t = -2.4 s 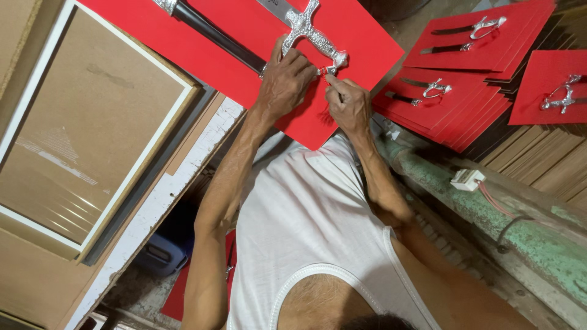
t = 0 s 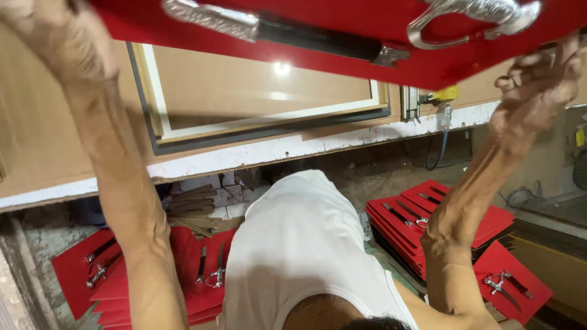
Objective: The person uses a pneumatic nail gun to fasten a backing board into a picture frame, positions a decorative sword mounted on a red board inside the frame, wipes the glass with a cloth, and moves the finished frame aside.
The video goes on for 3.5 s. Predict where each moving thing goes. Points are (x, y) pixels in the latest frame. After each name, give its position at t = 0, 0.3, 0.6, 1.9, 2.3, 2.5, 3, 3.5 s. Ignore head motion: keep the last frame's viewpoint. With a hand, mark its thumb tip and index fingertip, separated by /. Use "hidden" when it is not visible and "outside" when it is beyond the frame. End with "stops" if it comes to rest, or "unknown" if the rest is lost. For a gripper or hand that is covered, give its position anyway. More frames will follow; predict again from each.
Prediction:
red backing board with mounted sword: (321, 32) (297, 68) (296, 67) (259, 90) (257, 77) (261, 73) (268, 81) (269, 79)
left hand: outside (92, 85)/(67, 52) (109, 93)/(78, 47) (160, 113)/(122, 88) (148, 90)/(116, 65) (149, 34)/(141, 10) (147, 30)/(149, 18) (172, 102)/(136, 74)
right hand: (566, 65)/(560, 32) (528, 54)/(491, 63) (483, 71)/(484, 73) (385, 90)/(384, 79) (383, 105)/(391, 78) (377, 126)/(390, 91) (377, 128)/(391, 98) (381, 67)/(398, 31)

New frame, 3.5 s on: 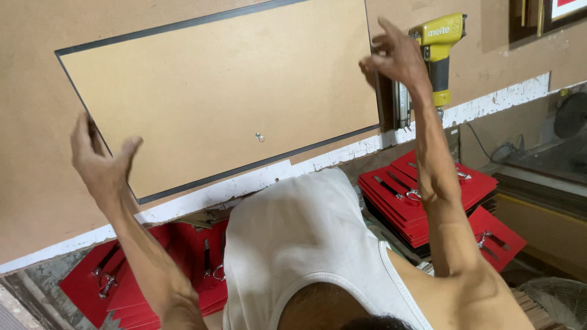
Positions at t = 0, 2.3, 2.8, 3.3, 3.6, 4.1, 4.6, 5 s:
yellow pneumatic nail gun: (435, 62) (422, 129) (418, 132) (416, 75) (415, 70) (416, 70) (410, 28) (402, 13)
right hand: (363, 64)/(380, 20) (446, 141)/(427, 117) (436, 149)/(423, 123) (433, 100)/(431, 75) (431, 94)/(429, 67) (436, 94)/(430, 64) (417, 51)/(409, 36) (407, 32)/(406, 18)

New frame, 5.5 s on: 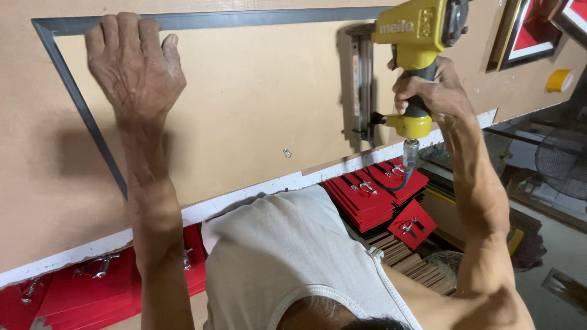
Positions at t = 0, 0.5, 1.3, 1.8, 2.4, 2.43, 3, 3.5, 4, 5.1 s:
yellow pneumatic nail gun: (408, 60) (367, 50) (236, 33) (223, 32) (158, 75) (154, 75) (145, 91) (179, 158) (187, 162) (301, 176)
left hand: (168, 48)/(153, 40) (172, 41)/(153, 36) (177, 50)/(134, 16) (195, 45)/(153, 11) (153, 114)/(119, 95) (152, 113)/(122, 94) (154, 117)/(120, 99) (172, 168)/(147, 157) (171, 164)/(147, 155) (204, 172)/(181, 161)
right hand: (402, 91)/(394, 69) (368, 86)/(357, 61) (266, 78)/(249, 46) (254, 76)/(241, 50) (212, 108)/(184, 82) (210, 109)/(182, 83) (201, 122)/(180, 95) (221, 175)/(200, 151) (233, 182)/(215, 160) (316, 197)/(312, 190)

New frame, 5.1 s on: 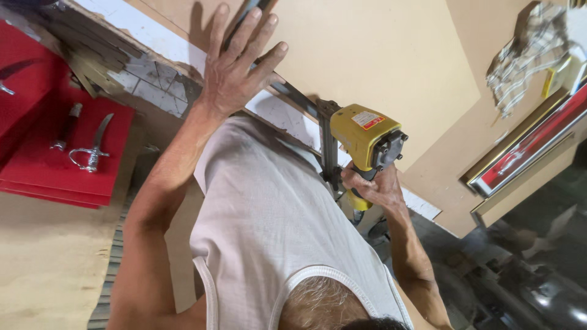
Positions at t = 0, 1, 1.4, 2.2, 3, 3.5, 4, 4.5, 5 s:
red backing board with mounted sword: (367, 55) (367, 55) (367, 55) (367, 55) (367, 55) (401, 69) (417, 138) (503, 179) (520, 188)
black and gold picture frame: (362, 57) (362, 57) (362, 57) (362, 57) (362, 57) (400, 65) (413, 130) (496, 178) (513, 188)
yellow pneumatic nail gun: (362, 147) (372, 180) (393, 204) (398, 207) (430, 165) (443, 174) stops
left hand: (280, 80)/(287, 50) (327, 126)/(341, 111) (347, 144)/(360, 130) (355, 150)/(367, 147) outside outside (343, 94)/(344, 84) (509, 123)/(504, 126) (417, 132)/(415, 130)
right hand: (349, 174)/(350, 167) (355, 201)/(356, 195) (378, 219)/(379, 207) (382, 223)/(383, 208) (419, 165)/(428, 159) (433, 153)/(426, 143) (371, 220)/(367, 219) (433, 204)/(439, 200) (486, 185)/(483, 186)

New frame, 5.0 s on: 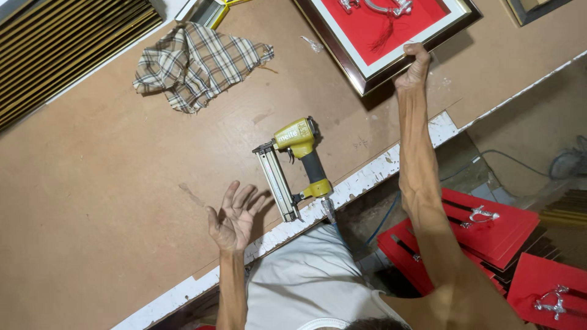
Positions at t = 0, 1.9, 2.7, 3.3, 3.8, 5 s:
red backing board with mounted sword: (385, 16) hidden hidden (345, 63) stops
black and gold picture frame: (385, 26) hidden hidden (318, 87) stops
black and gold picture frame: hidden hidden (134, 234) (148, 229) (150, 228) (139, 235)
plaid cloth: (197, 66) (197, 66) (224, 72) (242, 76) (291, 61) (196, 197)

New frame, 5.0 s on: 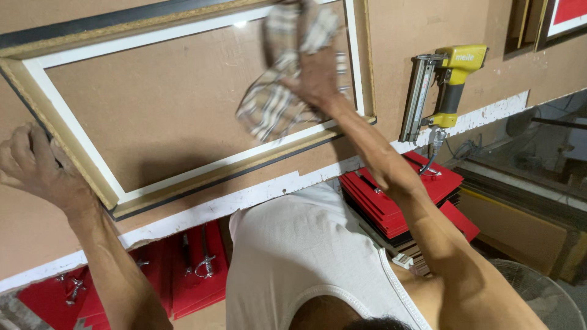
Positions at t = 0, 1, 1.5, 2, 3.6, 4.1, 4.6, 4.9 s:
plaid cloth: (289, 73) (208, 104) (313, 63) (273, 50) (304, 89) (265, 79) (126, 158) (274, 116)
left hand: (59, 143)/(49, 134) (67, 138)/(60, 124) (64, 146)/(58, 134) (64, 150)/(63, 141) (265, 64)/(247, 57) (64, 120)/(43, 100) unknown
right hand: (263, 85)/(290, 19) (218, 121)/(224, 85) (312, 45)/(341, 18) (307, 23)/(313, 1) (314, 82)/(321, 59) (260, 75)/(250, 12) (156, 167)/(127, 127) (258, 121)/(291, 77)

